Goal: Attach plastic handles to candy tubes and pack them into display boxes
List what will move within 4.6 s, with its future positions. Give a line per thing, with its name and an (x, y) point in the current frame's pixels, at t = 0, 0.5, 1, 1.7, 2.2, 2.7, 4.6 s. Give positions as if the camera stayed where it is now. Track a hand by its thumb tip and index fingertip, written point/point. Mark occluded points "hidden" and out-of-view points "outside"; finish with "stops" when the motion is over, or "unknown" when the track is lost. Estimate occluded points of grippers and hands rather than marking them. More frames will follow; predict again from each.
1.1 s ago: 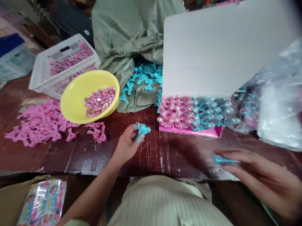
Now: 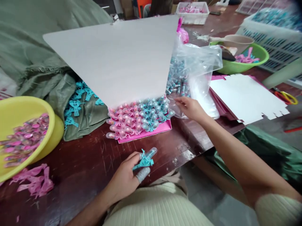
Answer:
pink candy display box: (139, 113) (139, 113) (139, 113) (139, 113) (139, 113) (139, 113) (144, 133)
blue plastic handle: (144, 161) (141, 156) (146, 160) (142, 173) (142, 175) (147, 166) hidden
blue candy tube: (151, 153) (145, 147) (154, 151) (150, 164) (150, 170) (150, 151) hidden
blue candy tube: hidden (181, 124) (158, 164) (156, 178) (153, 180) (160, 164) hidden
left hand: (147, 166)/(149, 165) (149, 161)/(148, 159) (154, 169)/(153, 166) (146, 182)/(149, 180) (140, 178)/(143, 185) (146, 165)/(147, 170) (102, 145)/(96, 136)
right hand: (174, 105)/(172, 102) (181, 129)/(176, 120) (163, 167)/(163, 168) (162, 164)/(151, 153) (154, 174)/(149, 166) (165, 163)/(153, 142) (185, 121)/(182, 122)

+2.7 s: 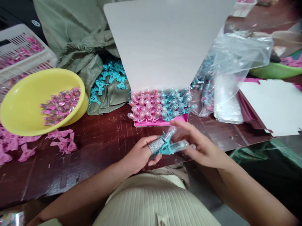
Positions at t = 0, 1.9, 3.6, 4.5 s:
pink candy display box: (161, 99) (165, 117) (167, 109) (165, 110)
left hand: (165, 144)/(164, 150) (128, 119)/(122, 110) (128, 122)/(128, 125) (132, 125)/(132, 128)
right hand: (185, 147)/(177, 124) (215, 111)/(208, 113) (195, 119)/(196, 119) (199, 120)/(196, 120)

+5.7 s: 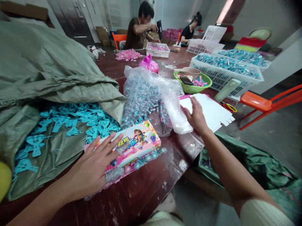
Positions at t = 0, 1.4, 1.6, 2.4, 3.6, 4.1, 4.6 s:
pink candy display box: (127, 151) (126, 203) stops
clear plastic packaging bag: (178, 114) (201, 139) (160, 164) outside outside outside outside
left hand: (114, 167)/(121, 157) (162, 164)/(147, 139) unknown
right hand: (181, 113)/(184, 102) (284, 135)/(258, 121) unknown

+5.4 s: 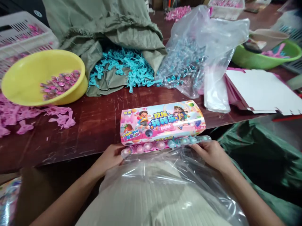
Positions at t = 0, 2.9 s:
pink candy display box: (163, 127) (130, 110)
clear plastic packaging bag: (163, 188) (145, 115)
left hand: (132, 153)/(133, 154) (108, 87)/(108, 91)

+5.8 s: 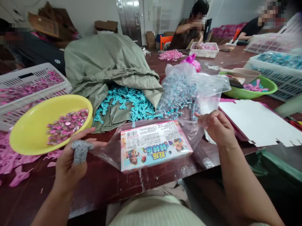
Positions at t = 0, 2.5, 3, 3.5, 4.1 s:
yellow basin of pink candy tubes: (52, 124) (52, 124) (52, 124) (49, 127) (88, 108)
right hand: (211, 120)/(210, 124) (41, 217)/(40, 206) (99, 165)/(94, 160) (83, 135)/(93, 125) (96, 108)/(109, 97)

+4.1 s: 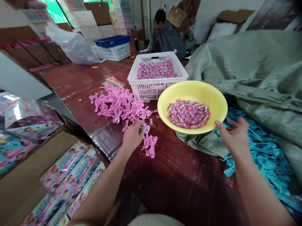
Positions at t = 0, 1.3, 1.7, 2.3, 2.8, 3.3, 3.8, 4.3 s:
yellow basin of pink candy tubes: (193, 107) (208, 122) (223, 111) stops
small bunch of pink plastic handles: (150, 143) (150, 143) (150, 143) (150, 143) (146, 140) (155, 144) (158, 140) (158, 140)
pink candy tube: hidden hidden hidden hidden (179, 140) (178, 141) (178, 144) (179, 154)
single pink plastic handle: hidden hidden hidden hidden hidden (162, 144) (170, 147) (174, 156)
left hand: (147, 128)/(146, 123) (186, 132)/(180, 127) (191, 124)/(189, 120) (151, 126)/(152, 124) (147, 129)/(156, 131) (144, 132)/(152, 134) (164, 149)/(168, 149) (162, 159)/(169, 159)
right hand: (214, 120)/(233, 115) (198, 137)/(196, 130) (213, 129)/(209, 120) (192, 137)/(187, 130) (180, 144)/(176, 137) (180, 145)/(175, 140) (179, 149)/(174, 141) (181, 157)/(175, 152)

